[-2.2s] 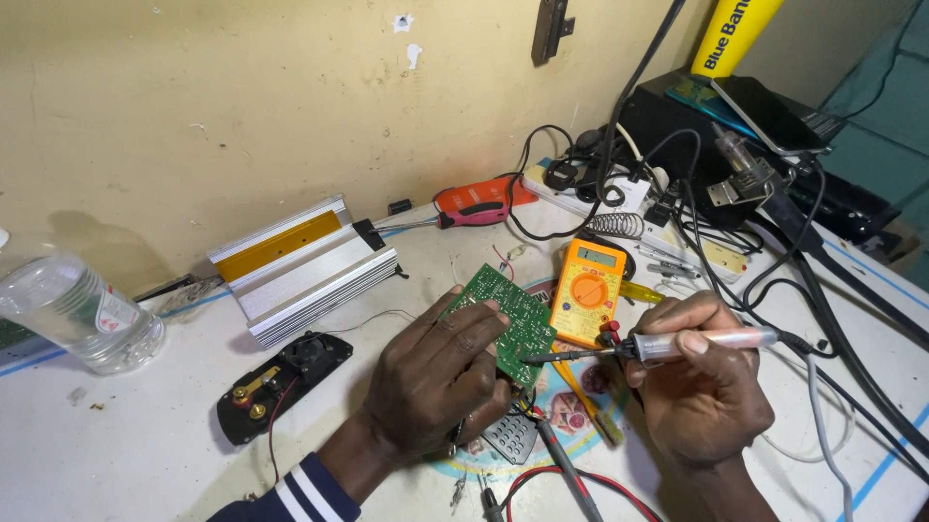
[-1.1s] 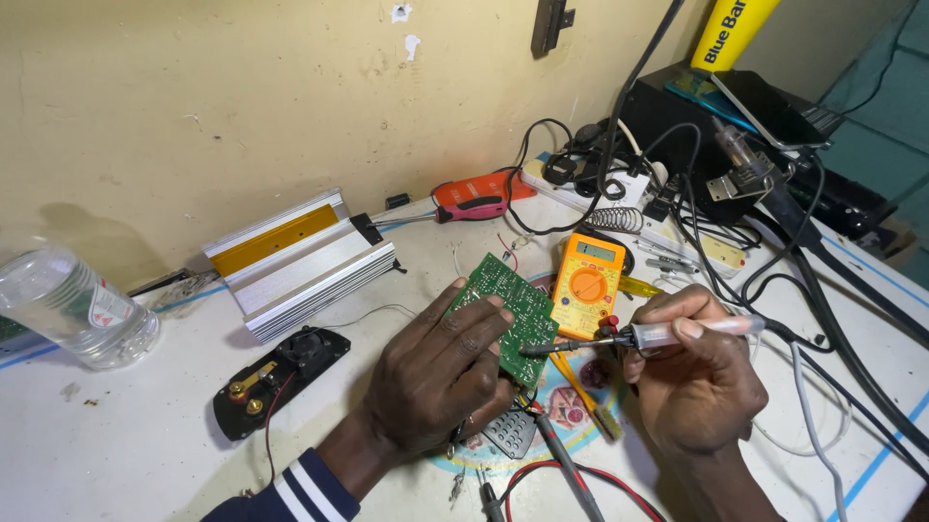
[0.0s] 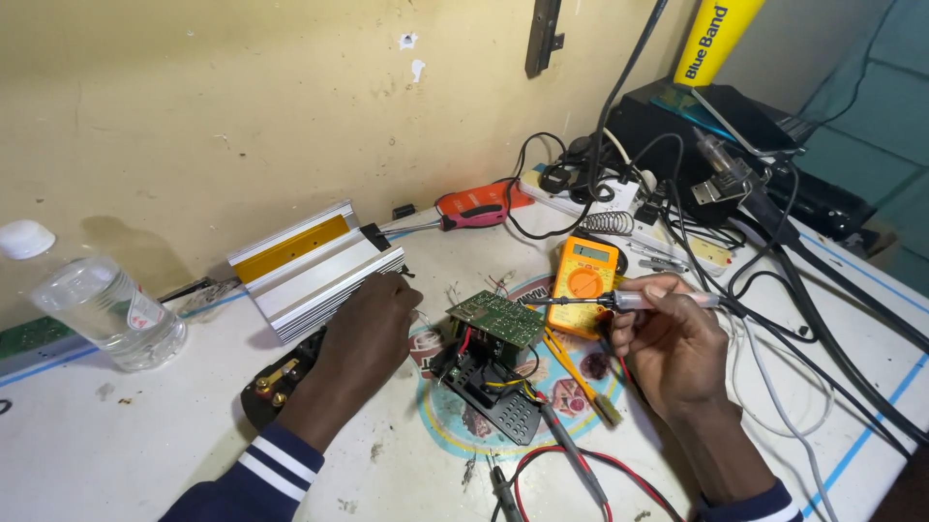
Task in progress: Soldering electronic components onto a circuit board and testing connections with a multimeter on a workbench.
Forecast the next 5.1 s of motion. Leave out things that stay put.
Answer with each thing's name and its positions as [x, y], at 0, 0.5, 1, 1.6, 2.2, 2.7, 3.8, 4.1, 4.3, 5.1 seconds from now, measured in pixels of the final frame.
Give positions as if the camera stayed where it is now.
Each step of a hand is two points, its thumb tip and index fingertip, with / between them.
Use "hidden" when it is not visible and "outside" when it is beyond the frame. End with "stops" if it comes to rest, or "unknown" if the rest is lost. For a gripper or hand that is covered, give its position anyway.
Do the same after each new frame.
soldering iron with clear handle: [639, 300] [628, 299] [630, 298] [630, 301] [623, 303] [749, 263] [678, 224] [663, 239] stops
thin solder wire: [422, 315] [446, 290] [461, 279] [497, 304] [493, 300] hidden [378, 352] [378, 352] hidden hidden
left hand: [410, 317]/[416, 306] [435, 290]/[455, 279] [473, 303]/[480, 256] [495, 321]/[495, 319] [483, 315]/[479, 323] [436, 287]/[441, 266] [533, 336]/[475, 300] [524, 351]/[478, 290] [523, 359]/[478, 268] [519, 365]/[466, 275]
right hand: [654, 291]/[624, 284] [646, 292]/[623, 293] [648, 290]/[629, 296] [647, 290]/[627, 296] [641, 291]/[632, 298] [744, 245]/[741, 250] [713, 217]/[673, 214] [647, 283]/[644, 268] [674, 281]/[653, 281] [642, 290]/[636, 271]

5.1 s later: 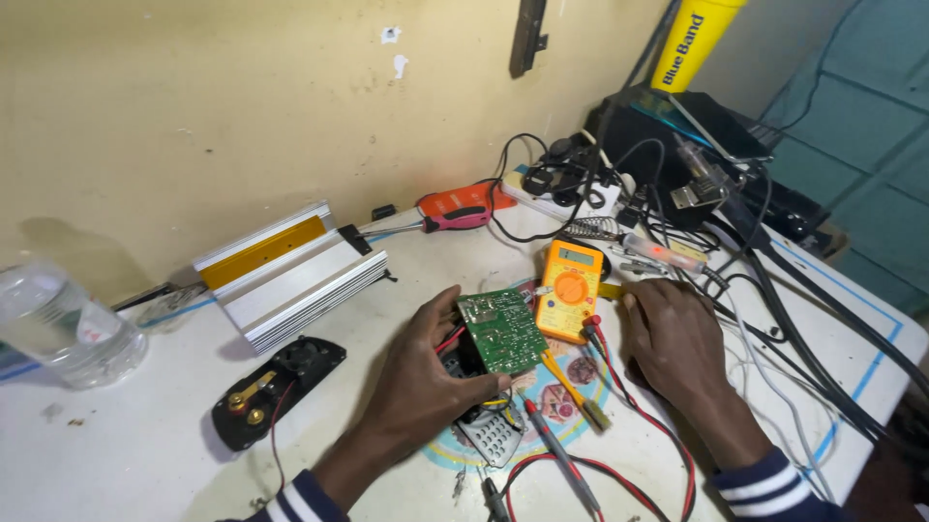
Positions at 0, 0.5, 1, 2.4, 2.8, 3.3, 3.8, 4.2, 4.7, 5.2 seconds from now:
green circuit board assembly: [502, 332] [471, 327] [479, 315] [474, 301] stops
red multimeter probe: [556, 449] [556, 449] hidden [539, 366] [542, 364] [543, 359] stops
left hand: [512, 381]/[453, 285] [482, 369]/[436, 279] [475, 370]/[451, 273] [481, 356]/[443, 270] stops
right hand: [629, 300]/[621, 280] [585, 332]/[571, 312] [532, 439]/[532, 416] [494, 352]/[511, 355] [496, 351]/[517, 357] [496, 349]/[515, 353] stops

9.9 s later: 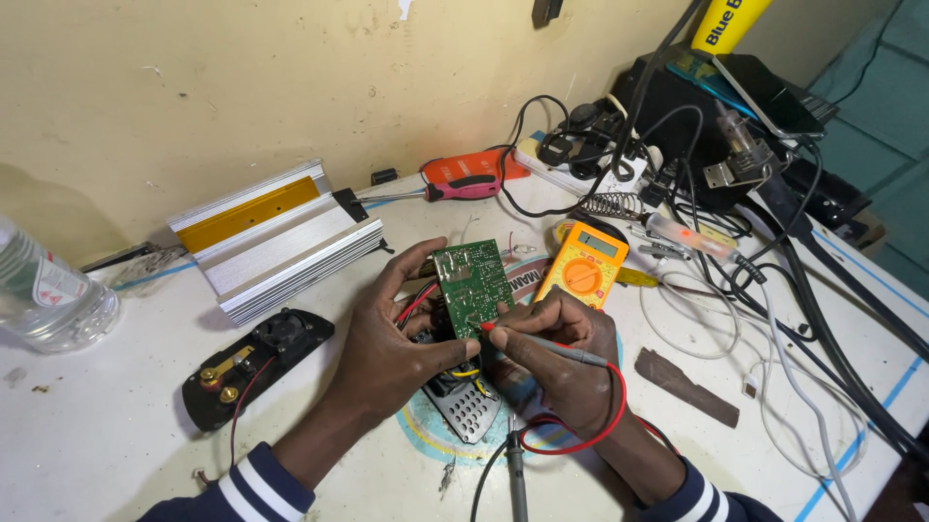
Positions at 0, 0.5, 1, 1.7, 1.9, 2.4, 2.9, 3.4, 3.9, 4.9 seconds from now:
red multimeter probe: [552, 347] [551, 347] [550, 346] [549, 346] [550, 345] [550, 346] [551, 344] [549, 348] [551, 347] [546, 374]
left hand: [478, 343]/[451, 242] [479, 346]/[450, 243] [480, 345]/[449, 243] [482, 347]/[448, 243] [481, 347]/[448, 244] [481, 349]/[447, 246] [481, 348]/[446, 243] [484, 345]/[448, 243] [483, 346]/[446, 245] [455, 340]/[404, 257]
right hand: [497, 338]/[521, 341] [497, 336]/[519, 341] [497, 336]/[520, 343] [500, 338]/[522, 342] [500, 337]/[522, 341] [500, 341]/[524, 344] [498, 337]/[520, 343] [497, 340]/[516, 342] [500, 337]/[520, 340] [530, 382]/[515, 377]

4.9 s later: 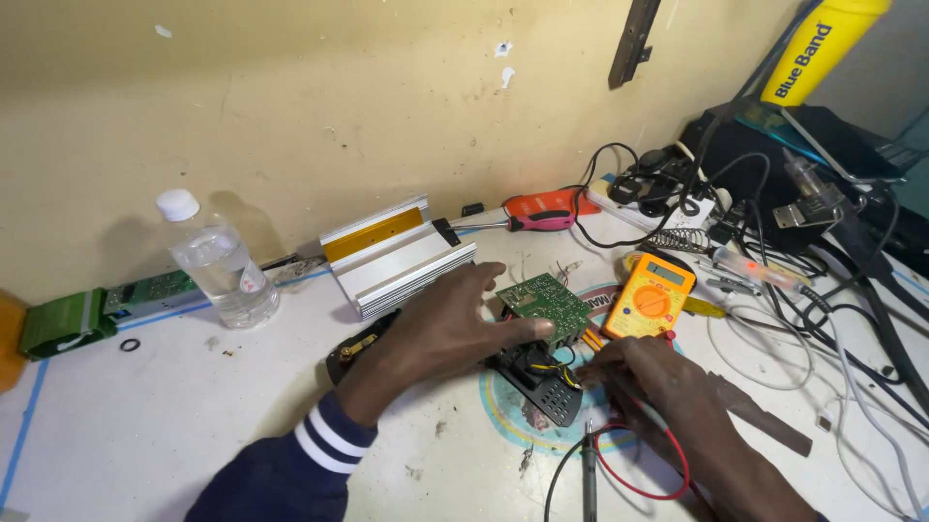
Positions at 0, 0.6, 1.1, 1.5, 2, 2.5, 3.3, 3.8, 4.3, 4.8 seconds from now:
soldering iron with clear handle: [746, 268] [746, 268] [763, 271] [897, 276] [679, 316] [678, 339] [673, 340] stops
red multimeter probe: [617, 380] [645, 424] stops
thin solder wire: hidden hidden hidden hidden [508, 293] [482, 292] [481, 297] stops
left hand: [549, 328]/[502, 269] [451, 367]/[457, 366] [473, 362]/[453, 363] [409, 292]/[402, 306] [525, 302]/[531, 295] [534, 317]/[541, 314] [531, 318]/[538, 317] [532, 319]/[538, 318] [530, 318]/[538, 314] [524, 317]/[530, 316]
right hand: [604, 379]/[591, 374] [782, 357]/[777, 358] [804, 274]/[788, 248] outside [665, 327]/[664, 302] [661, 329]/[657, 319] [657, 317]/[670, 330] [656, 316]/[664, 332] stops

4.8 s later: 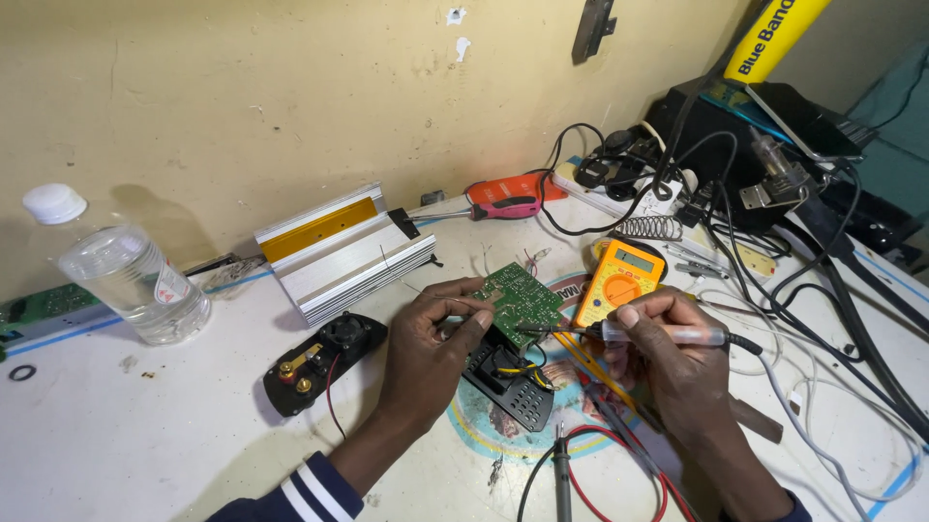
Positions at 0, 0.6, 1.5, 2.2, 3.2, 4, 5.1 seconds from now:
soldering iron with clear handle: [639, 334] [634, 335] [677, 309] [655, 336] [649, 336] [649, 336] [686, 311]
left hand: [485, 316]/[492, 314] [487, 320]/[493, 319] [498, 322]/[508, 314] [503, 321]/[510, 310] [502, 321]/[511, 311] [496, 314]/[504, 311] [485, 308]/[501, 302]
right hand: [627, 315]/[630, 325] [618, 315]/[618, 331] [657, 314]/[659, 295] [634, 322]/[639, 327] [623, 324]/[631, 330] [624, 323]/[631, 329] [663, 299]/[665, 301]

